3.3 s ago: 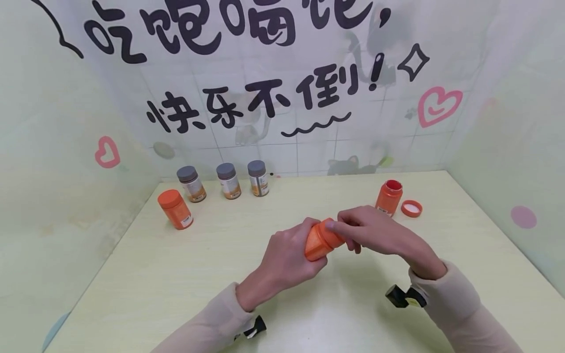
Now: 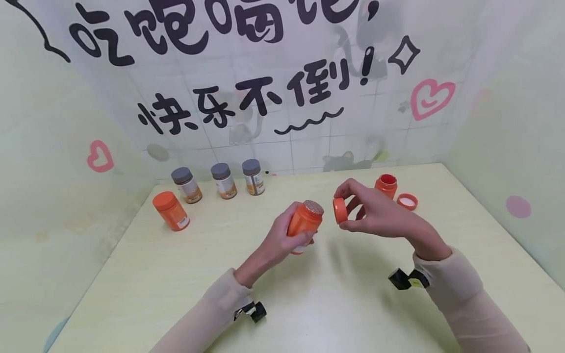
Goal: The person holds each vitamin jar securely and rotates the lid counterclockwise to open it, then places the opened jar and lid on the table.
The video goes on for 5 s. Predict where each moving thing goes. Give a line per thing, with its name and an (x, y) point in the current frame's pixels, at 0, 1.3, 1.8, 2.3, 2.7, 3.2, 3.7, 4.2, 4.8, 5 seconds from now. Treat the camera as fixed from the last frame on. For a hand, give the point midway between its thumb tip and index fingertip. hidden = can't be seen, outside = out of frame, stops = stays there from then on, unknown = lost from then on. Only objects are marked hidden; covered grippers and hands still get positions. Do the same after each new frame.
orange jar with foil seal: (305, 224) (325, 201) stops
orange lid: (340, 211) (355, 187) (355, 193) (352, 205) stops
orange jar: (174, 215) (174, 215) (174, 215) (174, 215) (174, 215) (174, 215) (176, 214) (175, 213) (201, 202) (219, 200)
orange lid: (163, 201) (163, 201) (163, 201) (163, 201) (163, 201) (163, 201) (163, 199) (164, 200) (197, 183) (219, 181)
left hand: (305, 221) (320, 198) (289, 195) (219, 188) (162, 183) (150, 185) (162, 191) (164, 203) (199, 187) (220, 188)
right hand: (331, 213) (345, 188) (343, 195) (342, 206) (340, 211) (340, 210) (341, 204) (340, 210) (325, 224) (321, 224)

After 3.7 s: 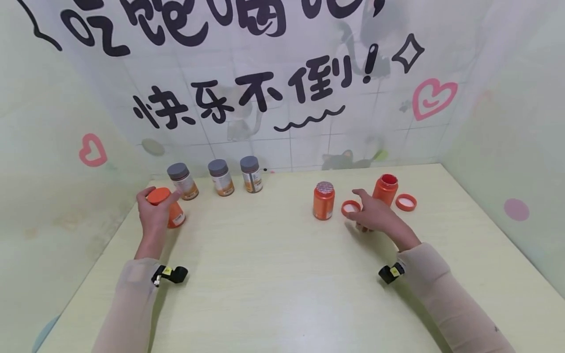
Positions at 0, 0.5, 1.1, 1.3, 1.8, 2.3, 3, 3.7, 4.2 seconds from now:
orange jar: (173, 213) (172, 212) (199, 200) (218, 199) (259, 209) (286, 231) (302, 248) stops
orange lid: (159, 196) (160, 197) (195, 180) (218, 179) (267, 195) (297, 218) (314, 232) stops
left hand: (157, 187) (160, 199) (196, 185) (218, 186) (262, 205) (289, 229) (297, 244) (297, 244) (296, 248)
right hand: (341, 204) (340, 210) (325, 224) (321, 224) (308, 223) (300, 222) (306, 236) stops

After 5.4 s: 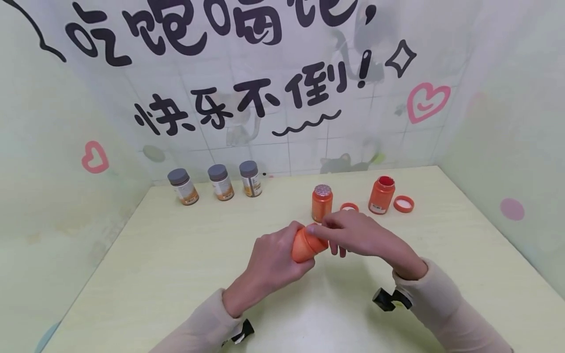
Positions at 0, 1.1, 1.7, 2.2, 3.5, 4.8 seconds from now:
right hand: (309, 238) (304, 236) (300, 230) (303, 236) (296, 230) (299, 237)

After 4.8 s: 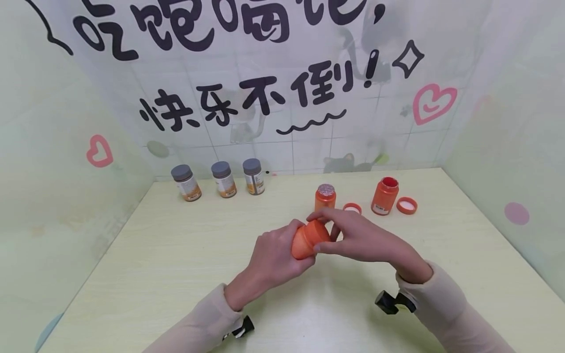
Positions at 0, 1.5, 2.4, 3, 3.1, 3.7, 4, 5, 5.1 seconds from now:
orange jar: (304, 243) (281, 217) (263, 206) stops
orange lid: (318, 233) (324, 224) (327, 223) (327, 220) (326, 218) (321, 214) (311, 210) (289, 214) (289, 215)
left hand: (301, 243) (282, 216) (258, 201) (257, 201) (258, 201) (257, 208) (255, 205) (220, 196) (215, 195)
right hand: (303, 235) (309, 227) (312, 227) (313, 221) (312, 220) (306, 213) (297, 212) (279, 213) (279, 214)

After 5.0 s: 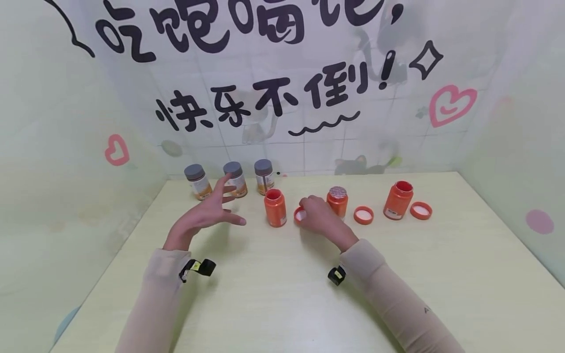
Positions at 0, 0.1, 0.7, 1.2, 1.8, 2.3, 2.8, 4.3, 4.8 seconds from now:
white-labeled jar with gray lid: (198, 182) (198, 182) (198, 182) (198, 182) (200, 180) (201, 181) (214, 187) (338, 249) (336, 252)
left hand: (232, 196) (227, 195) (223, 186) (208, 184) (190, 180) (195, 177) (211, 185) (324, 253) (322, 253)
right hand: (290, 214) (289, 215) (290, 215) (290, 224) (317, 235) (327, 239) (324, 240) (332, 244) (334, 247)

